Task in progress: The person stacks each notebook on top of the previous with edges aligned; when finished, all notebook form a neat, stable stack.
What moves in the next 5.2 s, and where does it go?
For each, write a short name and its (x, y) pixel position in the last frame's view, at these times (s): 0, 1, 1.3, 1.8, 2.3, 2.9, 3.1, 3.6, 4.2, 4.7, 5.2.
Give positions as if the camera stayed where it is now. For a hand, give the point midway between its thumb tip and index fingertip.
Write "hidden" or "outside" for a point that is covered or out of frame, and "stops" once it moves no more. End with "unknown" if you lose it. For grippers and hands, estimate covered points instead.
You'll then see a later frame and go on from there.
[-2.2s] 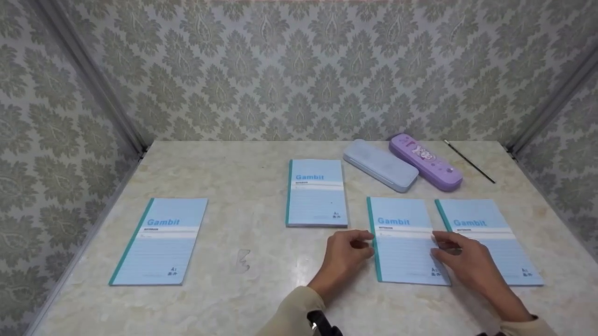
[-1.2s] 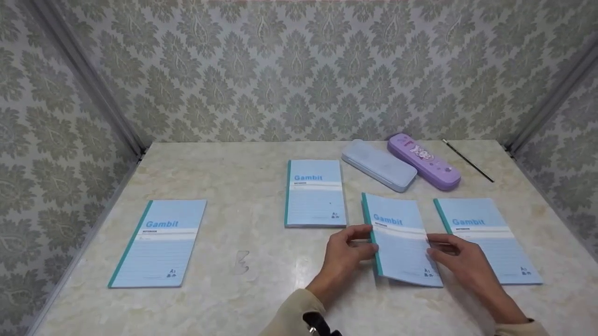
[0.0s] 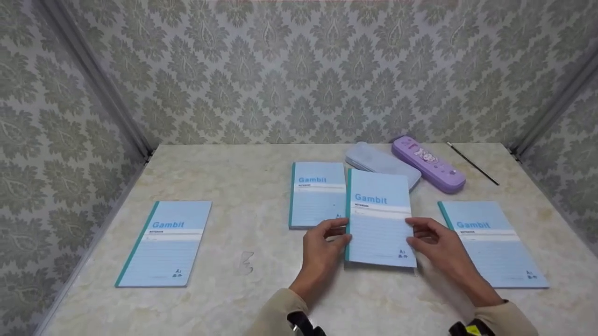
light blue Gambit notebook: (379, 217) (330, 195) (325, 194) (321, 191) stops
left hand: (343, 227) (296, 204) (292, 201) (289, 197) (288, 199) (288, 201) (288, 201) (282, 199) (249, 200) (205, 204) (157, 216)
right hand: (402, 226) (351, 200) (345, 197) (340, 196) (338, 199) (338, 202) (339, 202) (339, 196) (302, 197) (266, 208) (230, 224)

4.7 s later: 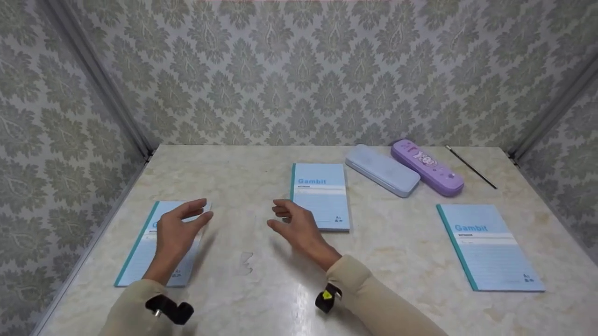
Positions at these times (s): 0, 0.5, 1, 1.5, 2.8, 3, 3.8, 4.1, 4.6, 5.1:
light blue Gambit notebook: (154, 242) (154, 242) (154, 242) (154, 242) (175, 236) (178, 234) (216, 216) (236, 204) (278, 189) (308, 185)
left hand: (205, 205) (157, 216) (139, 229) (125, 241) (139, 238) (141, 236) (178, 227) (199, 217) (240, 202) (271, 198)
right hand: (266, 209) (230, 225) (214, 235) (200, 240) (205, 239) (207, 239) (240, 219) (261, 209) (299, 198) (328, 195)

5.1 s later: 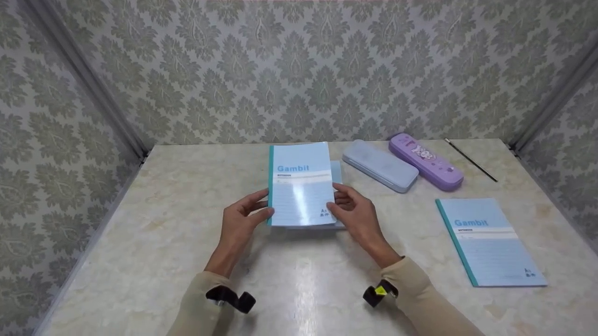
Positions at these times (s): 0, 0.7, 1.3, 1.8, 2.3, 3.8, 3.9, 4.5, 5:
light blue Gambit notebook: (302, 184) (313, 188) stops
left hand: (266, 198) (278, 199) (283, 203) (284, 203) (286, 204) (337, 203) (347, 204) (393, 220) (419, 228)
right hand: (324, 193) (334, 195) (336, 198) (336, 198) (336, 199) (392, 191) (403, 191) (468, 202) (510, 219)

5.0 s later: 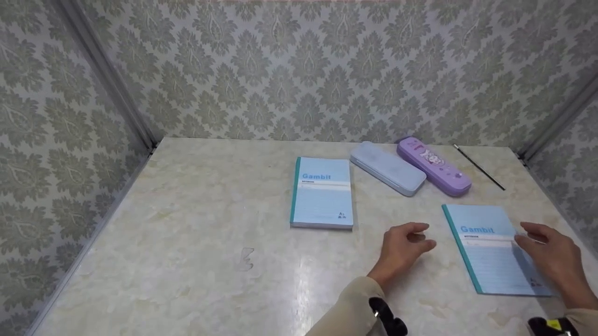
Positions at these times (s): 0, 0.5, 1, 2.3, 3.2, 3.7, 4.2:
light blue Gambit notebook: (494, 248) (494, 248) (482, 248) (474, 246) (450, 227) (406, 206) (362, 191)
left hand: (425, 232) (437, 237) (440, 243) (438, 245) (411, 230) (366, 214) (323, 202)
right hand: (517, 228) (522, 241) (508, 242) (493, 244) (473, 226) (434, 206) (389, 192)

